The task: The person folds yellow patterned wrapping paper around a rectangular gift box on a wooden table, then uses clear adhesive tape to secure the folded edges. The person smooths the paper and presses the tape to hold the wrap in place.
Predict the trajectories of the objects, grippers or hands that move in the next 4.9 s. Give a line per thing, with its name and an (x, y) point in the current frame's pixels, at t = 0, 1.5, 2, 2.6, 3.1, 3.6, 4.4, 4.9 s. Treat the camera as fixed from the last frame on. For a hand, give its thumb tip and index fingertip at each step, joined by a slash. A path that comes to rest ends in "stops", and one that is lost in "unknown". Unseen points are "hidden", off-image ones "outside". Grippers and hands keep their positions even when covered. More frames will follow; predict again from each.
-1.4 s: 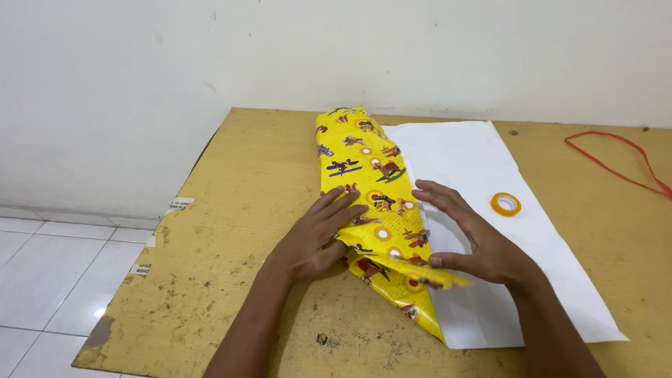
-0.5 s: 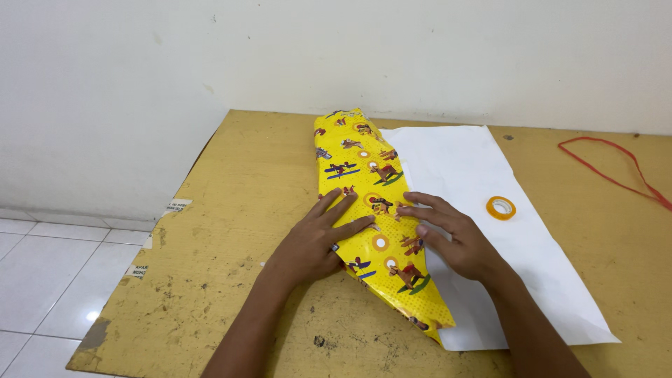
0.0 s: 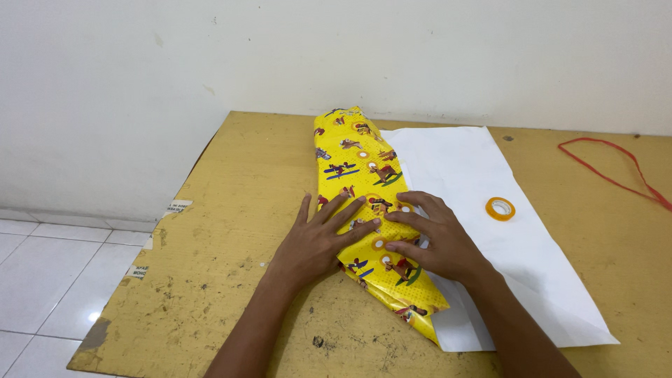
left hand: (350, 271)/(379, 221) (367, 247)/(376, 219) (365, 251)/(375, 219) (350, 254)/(358, 206) (351, 251)/(358, 210) (351, 253)/(358, 208) (348, 262)/(362, 252) (348, 268)/(361, 257)
right hand: (390, 250)/(390, 218) (388, 245)/(379, 210) (387, 253)/(383, 203) (385, 254)/(384, 200) (386, 255)/(384, 204) (381, 249)/(378, 200) (380, 252)/(379, 197) (392, 247)/(393, 211)

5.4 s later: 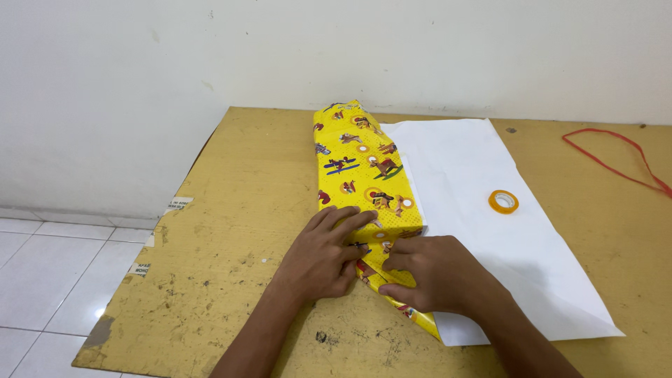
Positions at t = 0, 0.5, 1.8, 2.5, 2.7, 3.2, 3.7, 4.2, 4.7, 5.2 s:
left hand: (353, 263)/(359, 258) (364, 264)/(362, 255) (362, 256)/(359, 253) (350, 259)/(363, 254) (341, 256)/(356, 252) (341, 258)/(347, 256) (352, 241)/(356, 211) (348, 243)/(361, 207) stops
right hand: (386, 291)/(390, 270) (396, 263)/(386, 250) (406, 246)/(438, 226) (385, 279)/(372, 253) (388, 280)/(375, 257) (387, 267)/(378, 252) (388, 265)/(382, 257) (382, 260)/(381, 251) (371, 260)/(377, 250) (377, 257)/(375, 249)

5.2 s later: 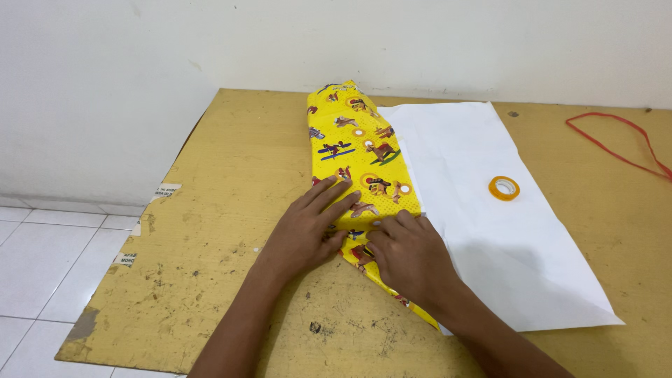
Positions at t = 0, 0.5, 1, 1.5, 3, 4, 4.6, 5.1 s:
left hand: (343, 234)/(356, 195) (345, 234)/(357, 197) (345, 235)/(357, 196) (345, 234)/(358, 195) (360, 234)/(357, 195) stops
right hand: (374, 248)/(373, 240) (376, 236)/(390, 236) (381, 239)/(414, 229) (396, 235)/(430, 193) (405, 236)/(429, 198) (366, 281)/(376, 244) (393, 281)/(393, 246) (426, 283)/(417, 252)

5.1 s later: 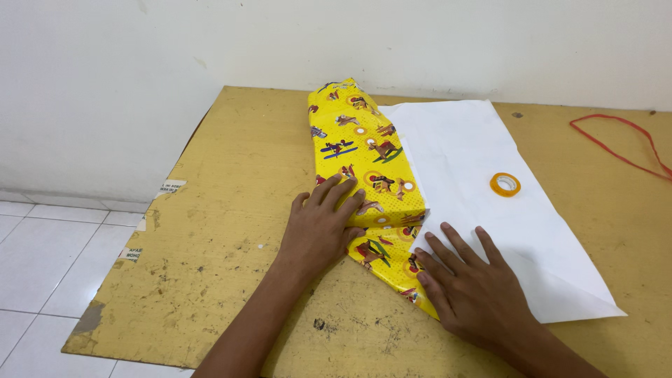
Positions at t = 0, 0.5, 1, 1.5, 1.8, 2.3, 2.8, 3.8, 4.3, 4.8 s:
yellow patterned wrapping paper: (406, 187) (404, 186) (405, 185) (405, 186) (407, 184) (404, 186) (403, 185) (398, 173) stops
left hand: (362, 234)/(359, 196) (361, 234)/(360, 195) (351, 232)/(361, 194) (346, 233)/(359, 199) (355, 254)/(360, 213) (360, 239)/(358, 227) (362, 232)/(365, 217) (361, 239)/(355, 204) (377, 220)/(364, 202) (371, 201)/(364, 200)
right hand: (428, 281)/(419, 250) (438, 272)/(439, 248) (377, 292)/(380, 238) (378, 272)/(381, 243) (383, 254)/(396, 258) (372, 242)/(379, 236) (376, 265)/(381, 222) (401, 192)/(415, 188) (399, 184)/(405, 175) (396, 223)/(431, 223)

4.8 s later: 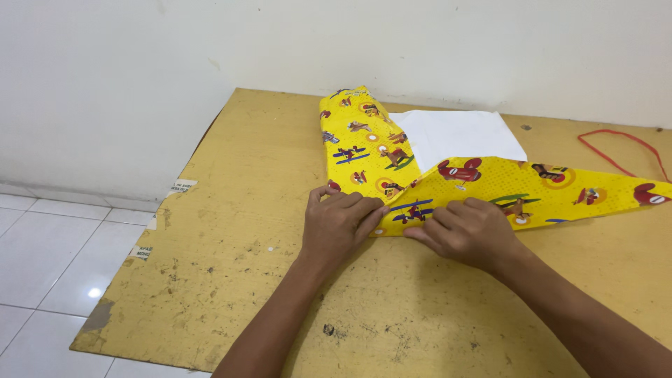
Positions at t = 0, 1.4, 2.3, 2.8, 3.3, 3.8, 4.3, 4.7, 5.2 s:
yellow patterned wrapping paper: (414, 182) (418, 178) (421, 177) (425, 176) stops
left hand: (385, 209)/(377, 207) (392, 231)/(377, 206) (384, 208)/(378, 204) (383, 207)/(378, 204) (384, 207)/(379, 205) (383, 209)/(377, 206) (380, 208)/(369, 188) (369, 211)/(372, 194) (376, 215)/(375, 199)
right hand: (409, 232)/(444, 234) (378, 172)/(405, 185) (602, 124)/(599, 121) (645, 172)/(598, 204) (608, 176)/(589, 216) (432, 189)/(434, 185) (371, 175)/(396, 187) (373, 168)/(399, 184) (377, 164)/(402, 181)

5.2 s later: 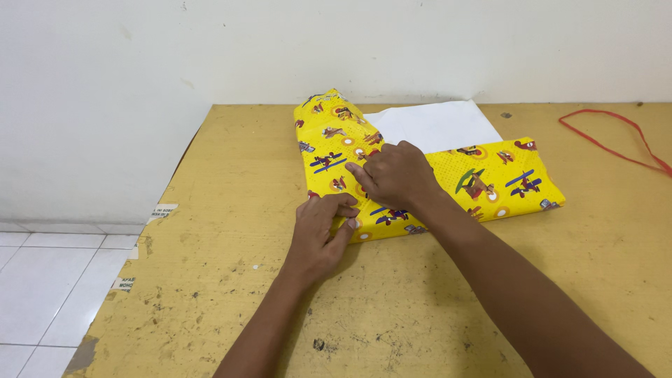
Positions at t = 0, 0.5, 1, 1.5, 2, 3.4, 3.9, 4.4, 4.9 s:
left hand: (354, 221)/(351, 205) (342, 191)/(336, 169) (341, 196)/(342, 175) (341, 196)/(344, 177) (367, 208)/(343, 181) (366, 206)/(342, 180) (365, 207)/(342, 181) (363, 206)/(342, 183) (355, 219)/(346, 191)
right hand: (352, 169)/(379, 184) (347, 175)/(375, 186) (348, 171)/(382, 183) (355, 164)/(381, 182) (361, 162)/(373, 151) (392, 184)/(391, 171) (401, 175)/(398, 159) (373, 212)/(368, 191) (377, 212)/(372, 191)

